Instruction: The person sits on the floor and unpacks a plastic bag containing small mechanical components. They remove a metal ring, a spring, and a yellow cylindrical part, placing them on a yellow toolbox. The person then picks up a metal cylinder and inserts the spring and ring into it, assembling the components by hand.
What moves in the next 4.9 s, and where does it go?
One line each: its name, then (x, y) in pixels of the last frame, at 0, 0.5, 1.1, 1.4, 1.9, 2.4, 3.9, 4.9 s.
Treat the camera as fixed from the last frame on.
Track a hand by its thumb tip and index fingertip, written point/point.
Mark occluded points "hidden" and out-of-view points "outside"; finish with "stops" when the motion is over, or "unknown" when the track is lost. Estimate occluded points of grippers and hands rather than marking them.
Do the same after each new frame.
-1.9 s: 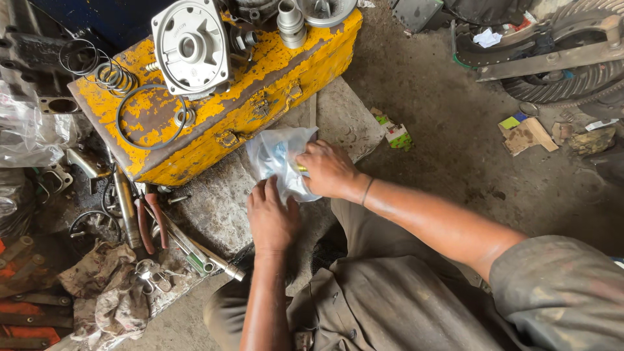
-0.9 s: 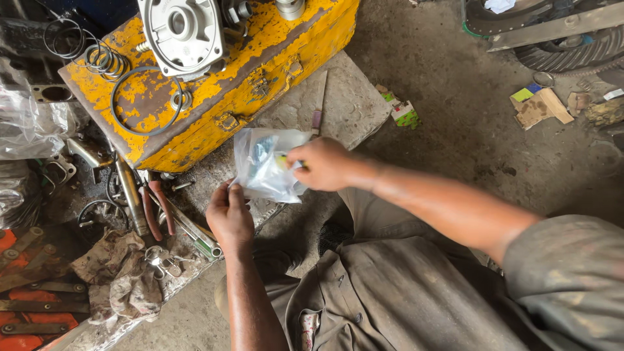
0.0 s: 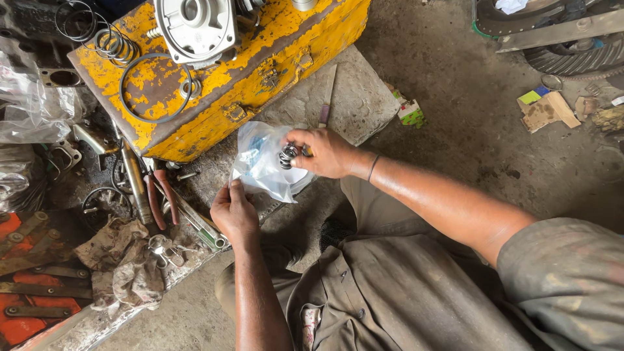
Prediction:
clear plastic bag: (267, 161) (259, 172) (248, 162) stops
large metal coil spring: (289, 156) (304, 112) (305, 117) (304, 116) (304, 117) (302, 121) (285, 144) (291, 165)
yellow cylindrical part: (304, 151) hidden hidden hidden hidden hidden (312, 135) (319, 147)
left hand: (234, 182)/(243, 181) (219, 186)/(225, 181) (236, 203)/(212, 196) (256, 187)/(241, 175) (296, 134)/(286, 113) (296, 135)/(287, 119) (268, 131)/(287, 124) (281, 171)/(291, 142)
right hand: (294, 164)/(284, 142) (309, 122)/(301, 103) (306, 126)/(302, 104) (307, 126)/(300, 103) (314, 125)/(303, 104) (311, 127)/(302, 108) (297, 143)/(282, 121) (301, 159)/(302, 154)

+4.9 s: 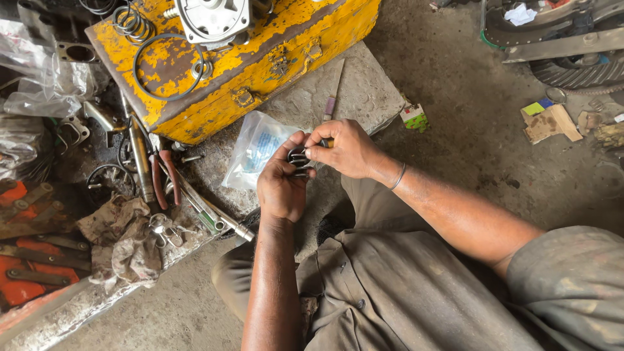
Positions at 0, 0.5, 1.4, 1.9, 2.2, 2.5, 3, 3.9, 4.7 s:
large metal coil spring: (298, 158) (303, 169) (302, 159) (298, 160) (301, 160) (306, 159) (310, 160) stops
black rubber O-ring: hidden hidden (311, 131) (333, 85) (346, 73) (362, 68) (349, 72) stops
yellow cylindrical part: (328, 142) hidden hidden hidden hidden hidden hidden (340, 162) (345, 170)
left hand: (288, 164)/(300, 135) (296, 178)/(306, 138) (286, 152)/(302, 136) (284, 151)/(297, 138) (285, 149)/(300, 140) (291, 150)/(306, 141) (293, 150)/(305, 146) (302, 157)/(307, 144) (302, 158)/(305, 146)
right hand: (309, 153)/(310, 148) (312, 163)/(306, 164) (320, 128)/(318, 135) (340, 86)/(341, 94) (352, 72)/(351, 76) (363, 68)/(363, 71) (359, 99)/(362, 93) (326, 166)/(321, 157) (329, 156)/(323, 154)

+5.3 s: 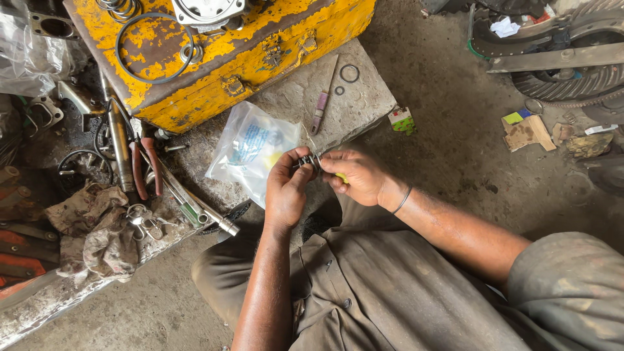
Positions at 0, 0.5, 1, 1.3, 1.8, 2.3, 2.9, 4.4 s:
large metal coil spring: (307, 163) (303, 163) (304, 170) (308, 169) (308, 173) (301, 179) (309, 166) (128, 48)
small dark coil spring: hidden (320, 153) (341, 103) stops
left hand: (307, 165)/(307, 151) (286, 160)/(297, 150) (290, 161)/(301, 156) (296, 161)/(305, 156) (294, 168)/(300, 160) (286, 177)/(295, 165) (308, 194)/(304, 187) (303, 110)/(296, 98)
right hand: (325, 163)/(319, 168) (332, 140)/(332, 145) (343, 105)/(346, 98) (343, 127)/(345, 122) (316, 183)/(317, 173) (310, 188)/(313, 181) (317, 169)/(319, 167) (160, 54)/(158, 49)

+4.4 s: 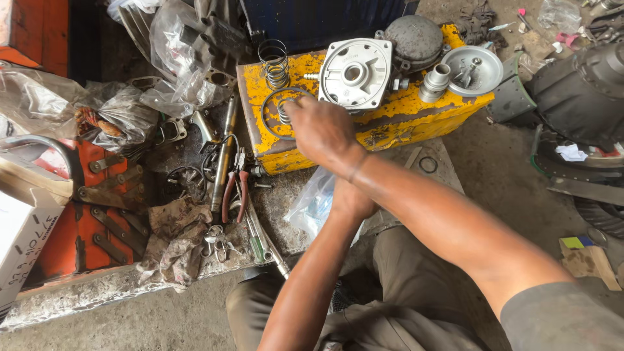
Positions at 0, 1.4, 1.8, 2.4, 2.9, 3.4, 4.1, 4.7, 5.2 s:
clear plastic bag: (314, 203) (329, 182) (330, 186) (321, 179) (324, 182) (326, 187) stops
yellow cylindrical part: hidden hidden hidden hidden hidden hidden (369, 285) (357, 266) (343, 268)
left hand: (385, 181)/(380, 169) (333, 200)/(321, 191) (324, 194)/(313, 189) (322, 196)/(313, 192) (328, 201)/(317, 196) (343, 221)/(327, 209) (352, 268)/(350, 268) (352, 273)/(354, 265) (345, 273)/(343, 259)
right hand: (299, 117)/(298, 113) (355, 201)/(348, 191) (349, 203)/(351, 197) (348, 189)/(346, 189) (348, 188)/(345, 184) (360, 204)/(358, 205) (359, 271)/(349, 266) (360, 263)/(360, 253) (355, 273)/(354, 265)

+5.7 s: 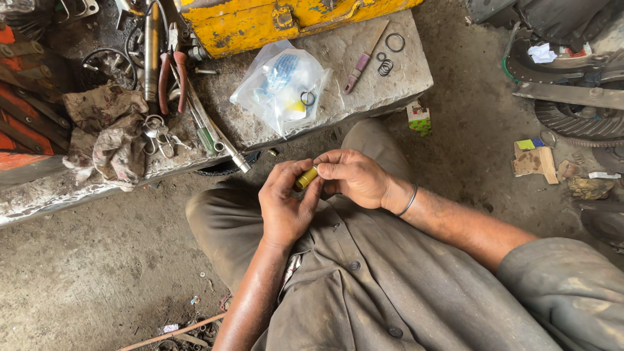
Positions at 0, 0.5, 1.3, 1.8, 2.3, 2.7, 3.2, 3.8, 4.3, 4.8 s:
clear plastic bag: (281, 86) (281, 86) (272, 65) (279, 68) (282, 76) (286, 70) (281, 85) (282, 77) (286, 77) (281, 80)
black rubber O-ring: hidden hidden hidden hidden hidden hidden hidden hidden (349, 57) (337, 52)
yellow cylindrical part: (306, 178) (284, 164) (246, 68) (271, 88) (273, 100) (273, 95) (248, 91) (242, 78) (246, 83) (251, 90)
left hand: (317, 179)/(308, 164) (302, 165)/(303, 159) (261, 67)/(254, 72) (286, 85)/(276, 89) (289, 95)/(286, 103) (285, 88)/(279, 98) (266, 82)/(263, 90) (263, 70)/(259, 87) (267, 75)/(263, 92) (272, 82)/(268, 95)
right hand: (323, 167)/(315, 169) (321, 158)/(315, 159) (294, 96)/(284, 40) (295, 104)/(289, 96) (291, 103)/(292, 91) (294, 104)/(296, 101) (307, 105)/(303, 102) (321, 85)/(316, 82) (348, 61)/(343, 55) (323, 96)/(314, 92)

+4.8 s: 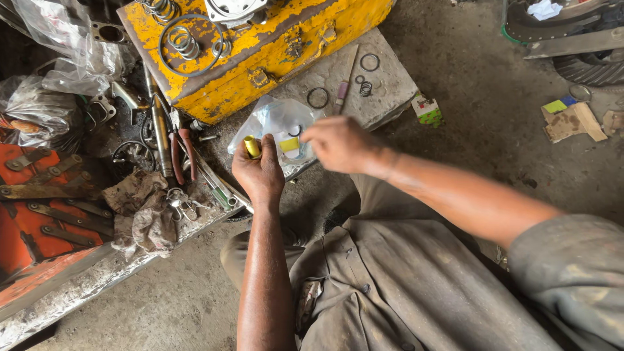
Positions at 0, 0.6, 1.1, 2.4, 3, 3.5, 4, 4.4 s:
yellow cylindrical part: (252, 147) (262, 145) (241, 147) (246, 143) (207, 176) (212, 197) (219, 202) (226, 204)
white paper slip: (284, 139) (281, 141) (279, 142) (275, 131) (244, 142) (245, 164) (255, 168) (264, 171)
left hand: (268, 135)/(267, 147) (275, 137)/(273, 148) (256, 136)/(256, 147) (261, 138)/(260, 144) (229, 158)/(227, 169) (229, 180)/(229, 190) (235, 185)/(234, 194) (242, 189)/(242, 197)
right hand: (315, 136)/(306, 134) (299, 141)/(297, 132) (294, 137)/(288, 129) (301, 138)/(300, 126) (305, 135)/(297, 133) (300, 125)/(306, 123) (296, 121)/(296, 119) (298, 119)/(294, 117)

